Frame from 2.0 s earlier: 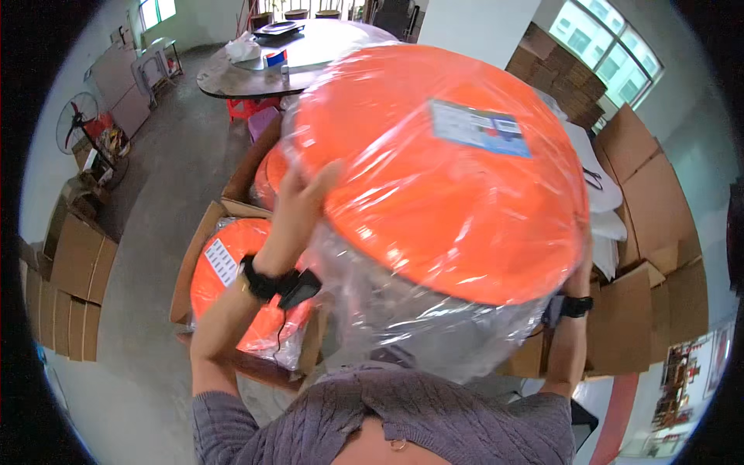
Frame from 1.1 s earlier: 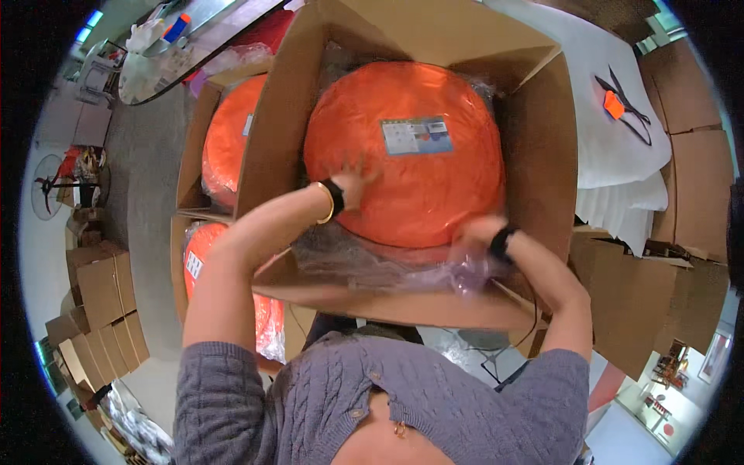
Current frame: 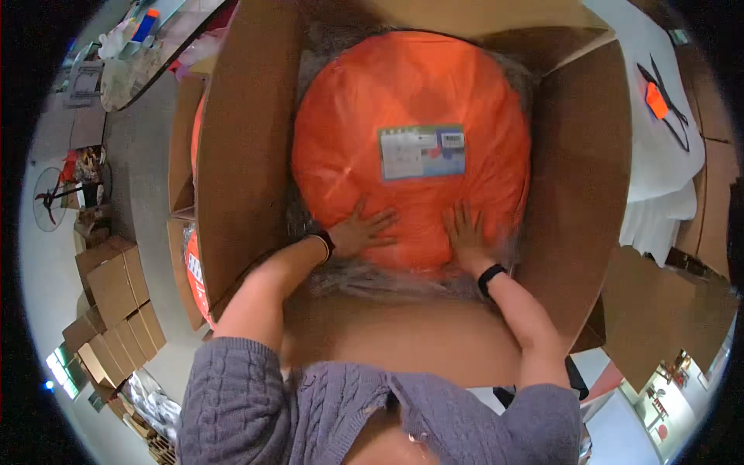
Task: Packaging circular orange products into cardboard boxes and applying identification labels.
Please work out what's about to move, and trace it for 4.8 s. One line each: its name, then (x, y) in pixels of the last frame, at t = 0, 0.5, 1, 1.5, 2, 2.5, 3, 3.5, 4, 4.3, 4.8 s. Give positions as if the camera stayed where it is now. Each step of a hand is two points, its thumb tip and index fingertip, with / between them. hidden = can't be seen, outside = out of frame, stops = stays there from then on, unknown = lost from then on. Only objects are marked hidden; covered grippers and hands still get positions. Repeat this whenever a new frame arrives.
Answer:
round orange product in plastic bag: (412, 149) (412, 151) (415, 151) (409, 103) stops
large cardboard box: (409, 174) (409, 174) (409, 174) (409, 174) (409, 174) (423, 189) (449, 229) (402, 190) (401, 139) (421, 136) (422, 144)
left hand: (368, 251)/(400, 236) (370, 255)/(398, 241) (331, 255)/(341, 250) (232, 366)/(241, 322) (272, 357)/(264, 332) (214, 291)/(218, 265) (266, 346)/(269, 316) (264, 229)/(241, 207) (385, 224)/(372, 169) (399, 222)/(388, 164) (394, 226)/(386, 170)
right hand: (449, 264)/(448, 209) (454, 250)/(452, 204) (473, 296)/(474, 274) (471, 442)/(472, 417) (448, 360)/(447, 344) (452, 350)/(453, 338) (556, 361)/(575, 322) (449, 325)/(466, 295) (470, 173)/(475, 122) outside outside

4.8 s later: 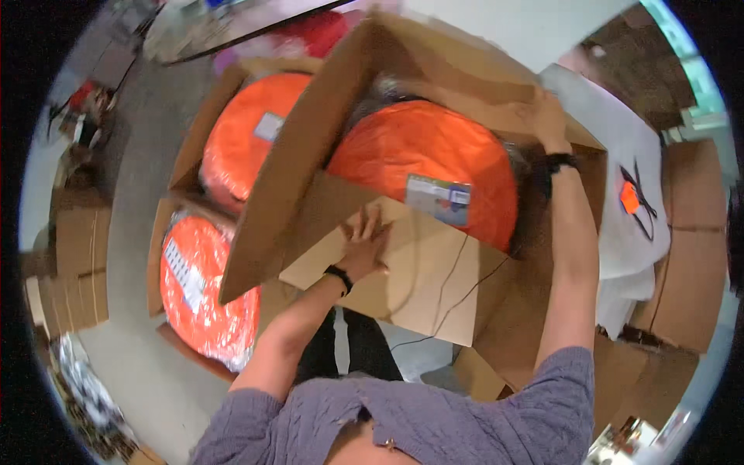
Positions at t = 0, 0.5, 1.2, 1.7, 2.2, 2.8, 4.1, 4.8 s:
large cardboard box: (418, 209) (413, 196) (420, 200) (419, 195) (417, 204) (409, 214) (417, 209) (412, 223)
left hand: (383, 272)/(388, 223) (341, 218)/(349, 171) (331, 210)/(328, 156) (328, 209)/(323, 153) (330, 207)/(322, 154) (362, 212)/(363, 171) (245, 231)/(247, 179) (384, 290)/(382, 225)
right hand: (507, 100)/(533, 83) (514, 91)/(532, 77) (564, 132)/(590, 115) (567, 130)/(582, 118) (533, 222)/(544, 203) (450, 245)/(474, 216) unknown

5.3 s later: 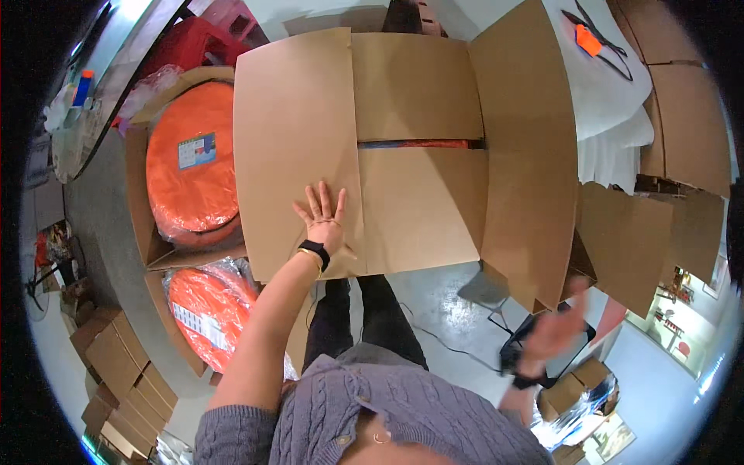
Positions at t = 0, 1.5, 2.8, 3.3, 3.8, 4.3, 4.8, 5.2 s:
large cardboard box: (378, 153) (389, 151) (370, 154) (364, 152) (346, 192) (323, 209) (352, 181) (355, 175)
right hand: (542, 294)/(559, 263) (522, 215)/(505, 186) (398, 210)/(414, 165) (359, 255)/(374, 213) (378, 223)/(383, 198) (363, 209)/(376, 171) (360, 197)/(371, 156) (369, 195)/(365, 164)

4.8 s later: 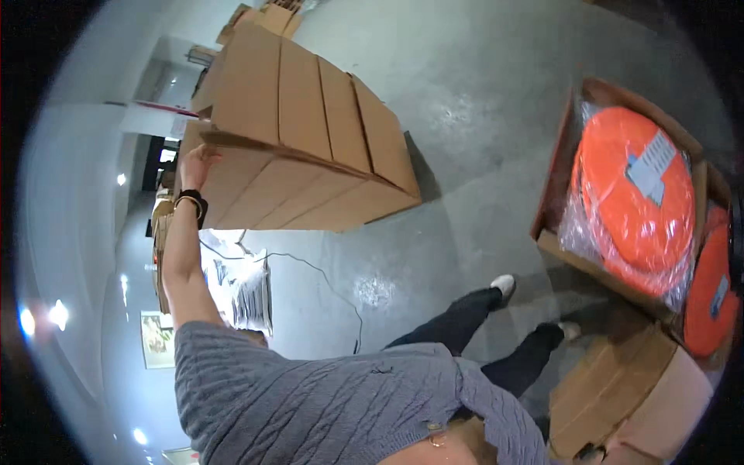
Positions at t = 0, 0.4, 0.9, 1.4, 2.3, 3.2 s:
large cardboard box: (628, 401) (628, 406) (631, 412) (634, 417) (639, 418) outside
large cardboard box: (238, 122) (262, 216) outside (499, 280) (432, 379) (241, 193)
stack of cardboard boxes: (314, 157) (350, 166) (395, 186) (393, 191) (396, 211) (352, 256)
left hand: (214, 157)/(209, 152) (279, 147)/(265, 122) (318, 146)/(294, 122) (319, 130)/(306, 109) (322, 126)/(314, 97) (348, 246)/(341, 227)
right hand: (625, 416)/(632, 434) (616, 412)/(631, 425) (621, 413)/(632, 424) (618, 417)/(630, 423) (629, 436)/(635, 438) (419, 208)/(386, 136)

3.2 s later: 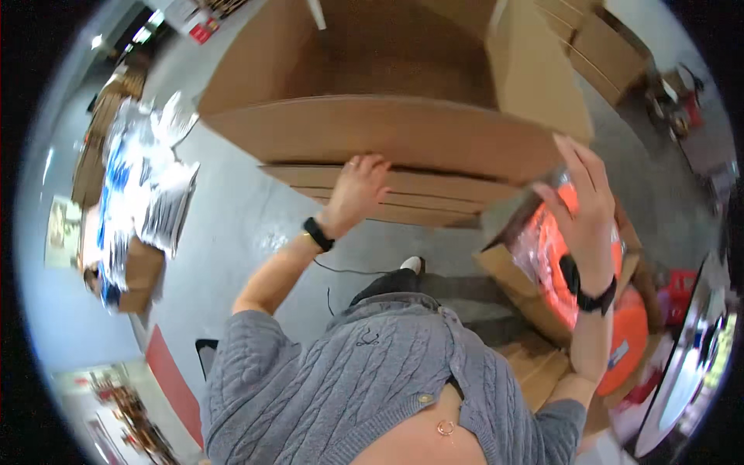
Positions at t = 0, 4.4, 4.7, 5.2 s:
large cardboard box: (535, 378) (535, 378) (535, 378) (522, 457)
large cardboard box: (389, 87) outside outside (642, 448)

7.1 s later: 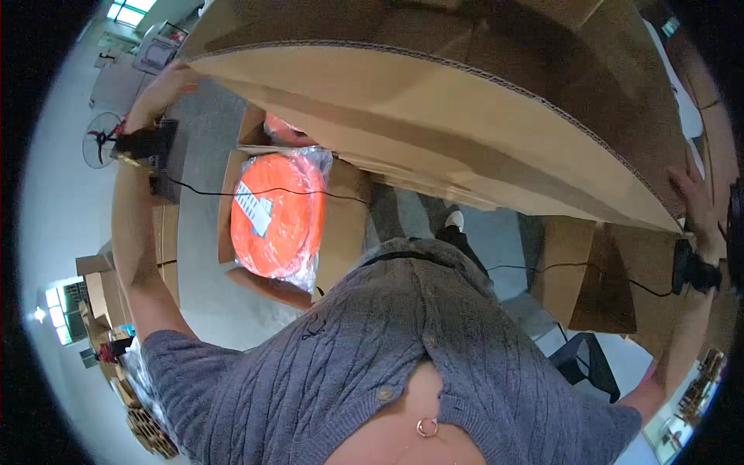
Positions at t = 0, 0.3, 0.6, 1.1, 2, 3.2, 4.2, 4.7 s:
large cardboard box: (442, 93) (437, 106) (442, 108) (427, 106) (364, 48) (405, 44) (377, 148) (407, 127)
left hand: (198, 76)/(202, 56) (196, 57)/(203, 41) (200, 55)/(210, 30) (209, 66)/(222, 51) (207, 71)/(201, 63) (227, 44)/(226, 26) (225, 57)/(235, 47) (225, 45)/(237, 34)
right hand: (673, 164)/(677, 135) (658, 146)/(663, 112) (647, 113)/(648, 84) (645, 119)/(643, 98) (665, 93)/(664, 53) (474, 44)/(482, 22) (428, 287)/(423, 280) (420, 295)/(422, 265)

